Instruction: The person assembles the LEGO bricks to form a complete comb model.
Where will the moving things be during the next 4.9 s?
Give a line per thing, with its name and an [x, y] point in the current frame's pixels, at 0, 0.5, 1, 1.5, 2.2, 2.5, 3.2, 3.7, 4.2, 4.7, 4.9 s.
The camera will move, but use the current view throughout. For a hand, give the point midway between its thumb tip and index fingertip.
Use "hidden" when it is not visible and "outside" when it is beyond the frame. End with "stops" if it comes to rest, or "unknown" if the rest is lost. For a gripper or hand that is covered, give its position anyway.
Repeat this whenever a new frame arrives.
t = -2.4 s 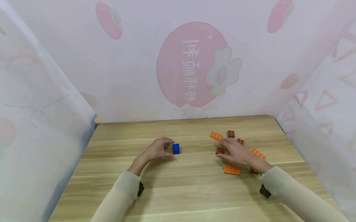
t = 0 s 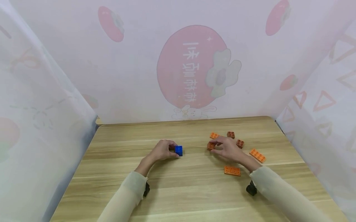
brown square brick: [211, 146] [203, 145] [193, 144] [186, 144] [181, 146] [180, 147] stops
right hand: [204, 146] [195, 145] [186, 144] [179, 144] [174, 146] [173, 147] stops

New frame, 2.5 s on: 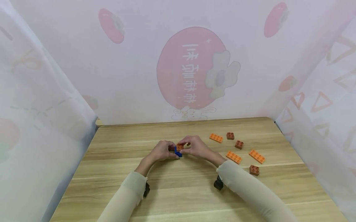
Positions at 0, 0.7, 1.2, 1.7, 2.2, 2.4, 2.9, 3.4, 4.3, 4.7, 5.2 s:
right hand: [172, 147] [171, 148] [170, 148] [170, 148] [171, 148] [171, 148] [171, 148] [179, 144] [198, 149] [207, 154] [216, 163]

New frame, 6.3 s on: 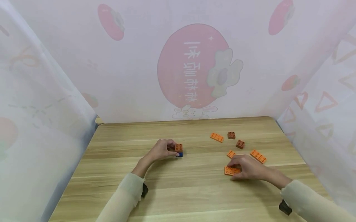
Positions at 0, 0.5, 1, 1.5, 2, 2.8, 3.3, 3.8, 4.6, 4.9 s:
orange rectangular plate: [233, 171] [232, 171] [231, 168] [225, 161] [221, 156] [208, 147] [198, 144] [189, 144] [184, 145] [183, 146]
right hand: [221, 172] [221, 171] [219, 167] [214, 161] [209, 155] [197, 147] [188, 144] [179, 145] [175, 145] [173, 146]

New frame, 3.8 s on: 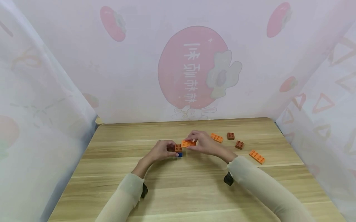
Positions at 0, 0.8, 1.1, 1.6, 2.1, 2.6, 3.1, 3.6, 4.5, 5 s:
orange rectangular plate: [189, 144] [184, 145] stops
right hand: [178, 145] [174, 145] [173, 146] [172, 146] [172, 146] [172, 146] [172, 146] [172, 147] [187, 144] [198, 147]

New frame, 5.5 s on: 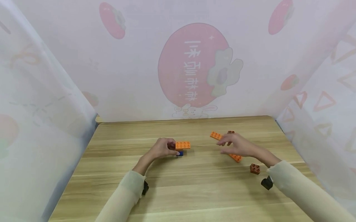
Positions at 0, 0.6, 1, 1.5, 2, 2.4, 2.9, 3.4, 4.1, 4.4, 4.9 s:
brown square brick: [255, 169] [255, 169] [255, 169] [255, 169] [255, 168] [255, 168] [255, 168] [252, 165] [237, 156] [230, 153] [220, 149]
right hand: [211, 148] [225, 153] [234, 158] [242, 164] [245, 167] [246, 169] [246, 168] [243, 166] [229, 155] [222, 152] [212, 148]

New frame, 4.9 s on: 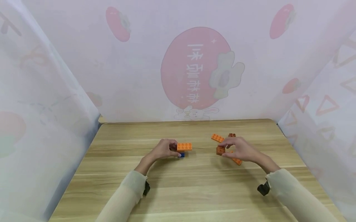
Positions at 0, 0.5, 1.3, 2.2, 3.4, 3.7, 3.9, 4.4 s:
brown square brick: [221, 150] [209, 146] [191, 143] [183, 142] [181, 144] stops
right hand: [213, 150] [201, 146] [184, 143] [175, 143] stops

